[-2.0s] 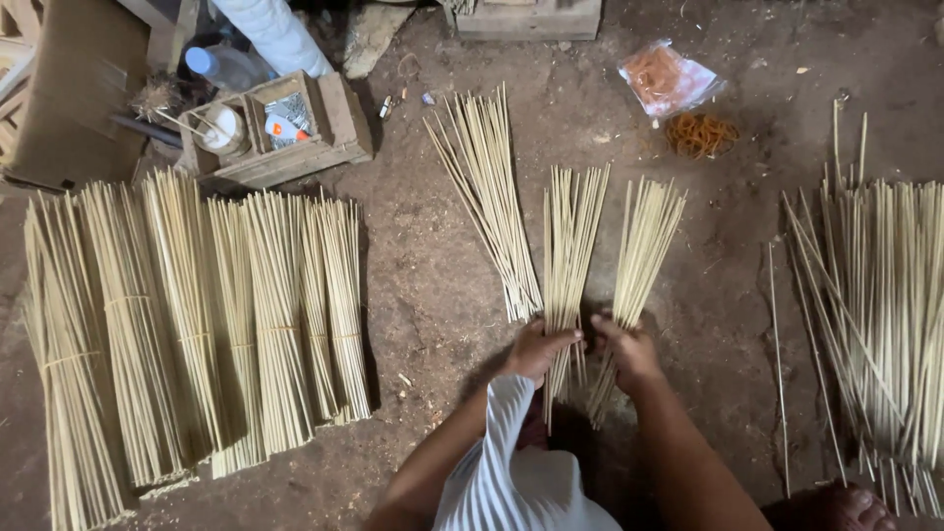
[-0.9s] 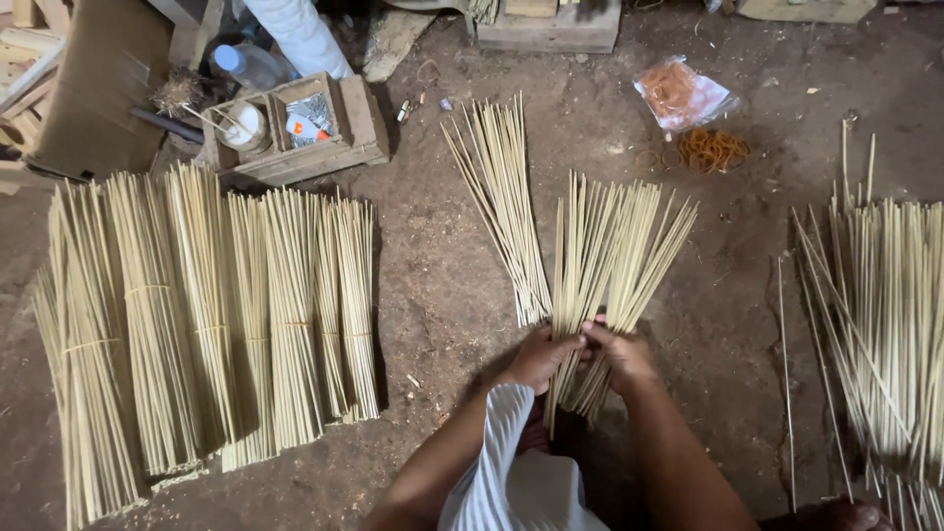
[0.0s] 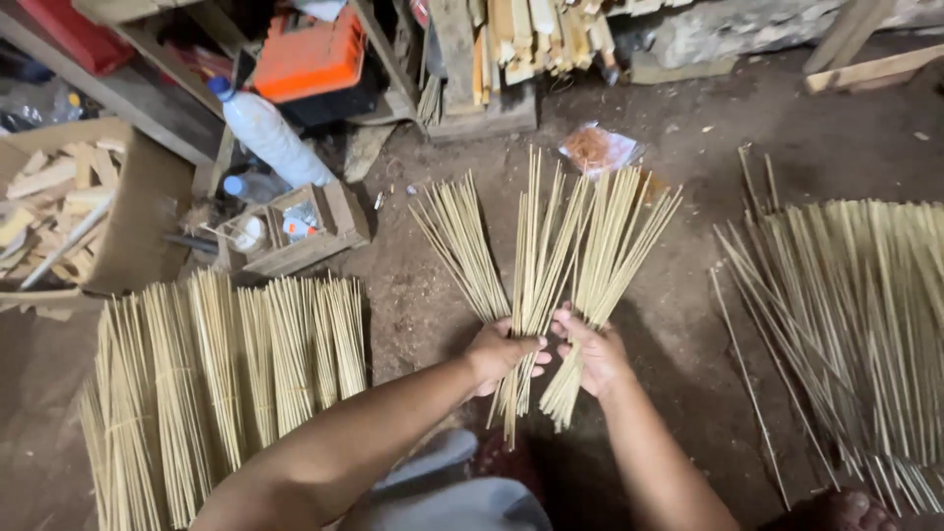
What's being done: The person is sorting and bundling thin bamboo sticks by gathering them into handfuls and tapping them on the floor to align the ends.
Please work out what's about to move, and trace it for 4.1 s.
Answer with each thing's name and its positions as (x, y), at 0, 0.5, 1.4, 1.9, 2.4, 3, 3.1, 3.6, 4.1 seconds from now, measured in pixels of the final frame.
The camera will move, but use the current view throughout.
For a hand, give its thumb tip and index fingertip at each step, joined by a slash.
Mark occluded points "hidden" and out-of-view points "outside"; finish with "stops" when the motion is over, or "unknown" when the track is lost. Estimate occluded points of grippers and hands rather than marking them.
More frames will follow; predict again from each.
handful of thin bamboo sticks: (534, 288) (568, 305) (562, 335) (570, 345) (570, 345) (576, 353) stops
handful of thin bamboo sticks: (602, 283) (627, 297) (610, 317) (621, 328) (623, 330) (617, 334) (617, 334) (625, 333) (632, 335)
left hand: (525, 338)/(516, 325) (575, 362)/(567, 356) (574, 383)/(572, 383) (583, 390)/(578, 389) (577, 387)/(576, 388) (582, 395)/(584, 397) (584, 397)/(585, 397) (594, 408)/(587, 402) (593, 403)/(591, 399)
right hand: (554, 313)/(566, 308) (597, 338)/(608, 332) (604, 362)/(619, 357) (605, 383)/(627, 364) (617, 382)/(631, 377) (616, 378)/(628, 378) (610, 382)/(625, 378) (608, 387)/(634, 375) (627, 384)/(640, 383)

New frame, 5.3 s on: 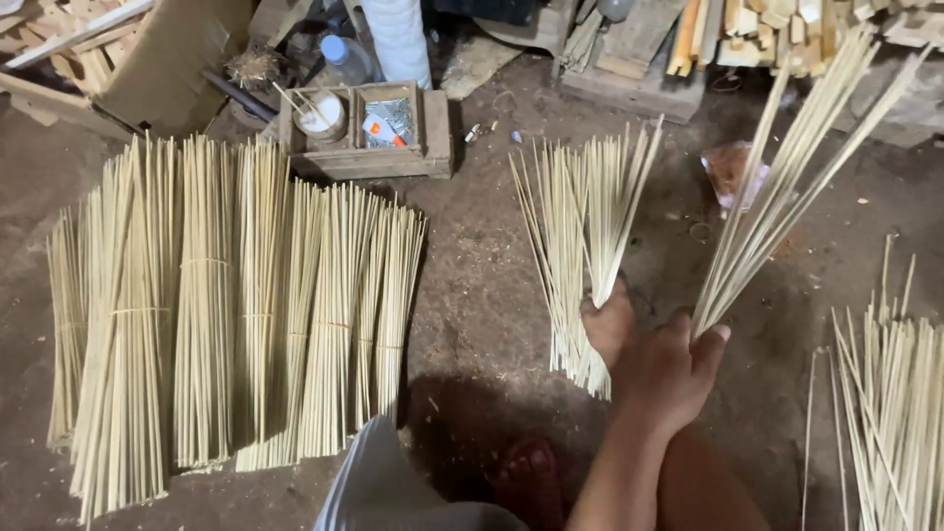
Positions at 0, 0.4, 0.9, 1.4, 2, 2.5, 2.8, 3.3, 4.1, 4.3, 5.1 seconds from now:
handful of thin bamboo sticks: (760, 229) (703, 221) (676, 328) (660, 397) (685, 418) (732, 446) (740, 447) (668, 398) (660, 401) (654, 403) (652, 405)
handful of thin bamboo sticks: (608, 243) (568, 255) hidden hidden hidden hidden hidden hidden hidden hidden hidden
handful of thin bamboo sticks: hidden hidden hidden hidden hidden hidden hidden hidden (692, 430) (710, 423) (717, 427)
left hand: (731, 328)/(699, 340) (699, 320)/(674, 320) (672, 382)/(667, 389) (669, 451)/(659, 453) (719, 481)/(699, 480) (734, 509)/(708, 500) (734, 529)/(715, 516) (680, 476)/(665, 466) (654, 480)/(629, 456) (650, 481)/(627, 455) (637, 482)/(623, 466)
right hand: (580, 294)/(608, 275) (613, 314)/(627, 289) (698, 405)/(721, 398) (821, 498)/(894, 502) outside outside (775, 488)/(770, 466) (850, 502)/(857, 475) (677, 468)/(680, 467) (689, 456)/(687, 455) (696, 458)/(688, 454)

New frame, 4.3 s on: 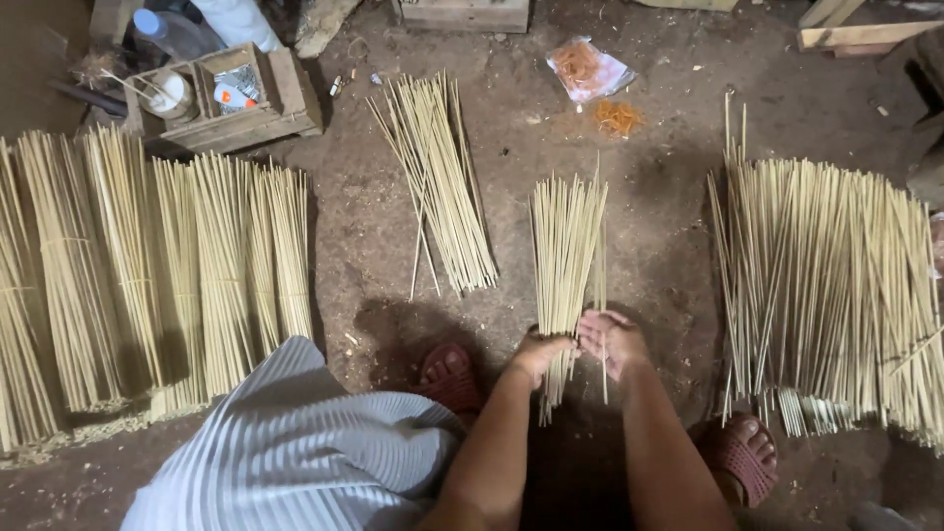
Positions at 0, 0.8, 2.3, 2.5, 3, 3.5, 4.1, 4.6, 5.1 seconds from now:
right hand: (588, 314)/(591, 316) (597, 316)/(593, 316) (579, 320)/(589, 319) (573, 322)/(586, 315) (573, 325)/(586, 318) (580, 319)/(589, 318) (570, 317)/(584, 313) (587, 326)/(598, 320) (566, 330)/(583, 322)

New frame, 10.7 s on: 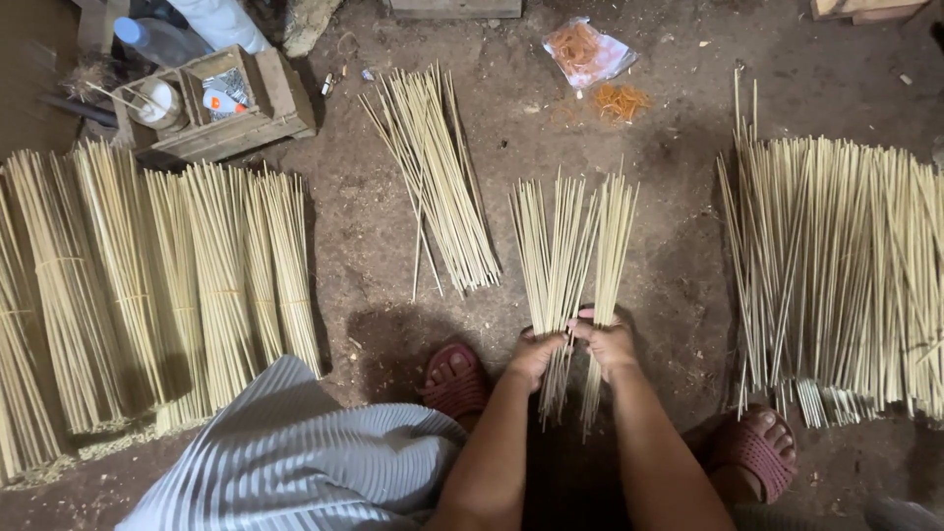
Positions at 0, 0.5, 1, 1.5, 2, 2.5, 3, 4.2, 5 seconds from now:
handful of thin bamboo sticks: (552, 288) (550, 289) (554, 292) (549, 291) (549, 292) (546, 292) (542, 290) (545, 290) (550, 247)
handful of thin bamboo sticks: (606, 292) (621, 296) (608, 296) (608, 295) (602, 295) (598, 295) (604, 295) (601, 294) (657, 275)
left hand: (557, 341)/(544, 335) (571, 337)/(560, 331) (565, 341)/(550, 332) (554, 337)/(541, 331) (555, 342)/(547, 334) (554, 344)/(544, 335) (551, 341)/(539, 332) (552, 340)/(542, 333) (556, 315)/(553, 318)
right hand: (572, 326)/(589, 318) (589, 317)/(600, 318) (569, 324)/(582, 316) (586, 331)/(594, 327) (567, 333)/(584, 323) (569, 324)/(579, 318) (574, 323)/(586, 321) (573, 330)/(586, 319) (657, 336)/(631, 337)

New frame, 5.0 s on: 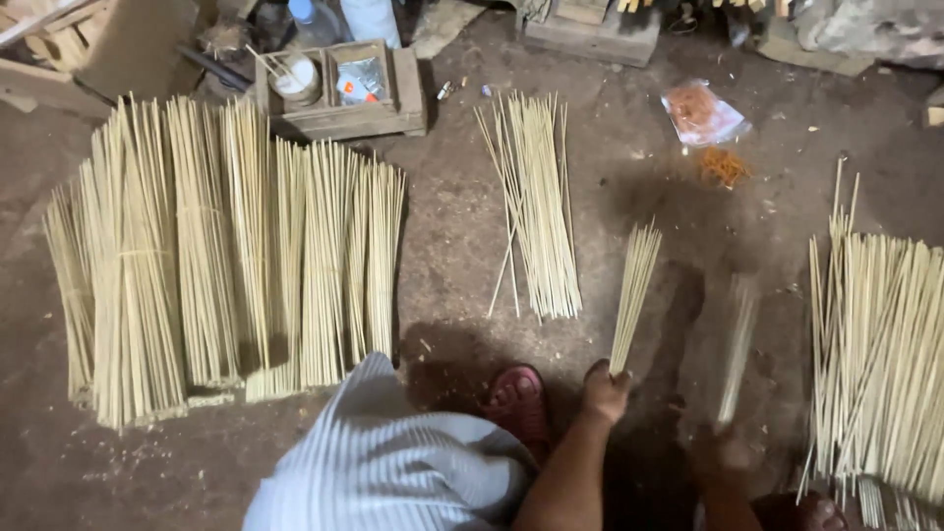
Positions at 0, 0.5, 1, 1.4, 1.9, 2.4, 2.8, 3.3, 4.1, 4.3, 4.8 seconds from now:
handful of thin bamboo sticks: (631, 302) (652, 303) (651, 347) (659, 305) (696, 231) (649, 227) (667, 209) (622, 199) (879, 212) outside (796, 306)
handful of thin bamboo sticks: (736, 354) (558, 204) (581, 221) hidden hidden hidden hidden hidden hidden hidden hidden
left hand: (626, 373)/(620, 375) (623, 401)/(617, 405) (653, 397)/(643, 400) (655, 378)/(639, 360) (673, 306)/(658, 299) (611, 292)/(597, 276) (645, 275)/(623, 256) (619, 279)/(607, 277) (897, 347)/(842, 298) (798, 371)/(810, 329) (714, 405)/(702, 390)
right hand: (722, 416)/(692, 411) (553, 237)/(585, 224) (632, 254)/(657, 243) outside (759, 427)/(754, 402) (828, 397)/(872, 387) (889, 436)/(892, 394) (941, 445)/outside (904, 414)/(892, 340) (798, 387)/(936, 294) (749, 310)/(770, 295)

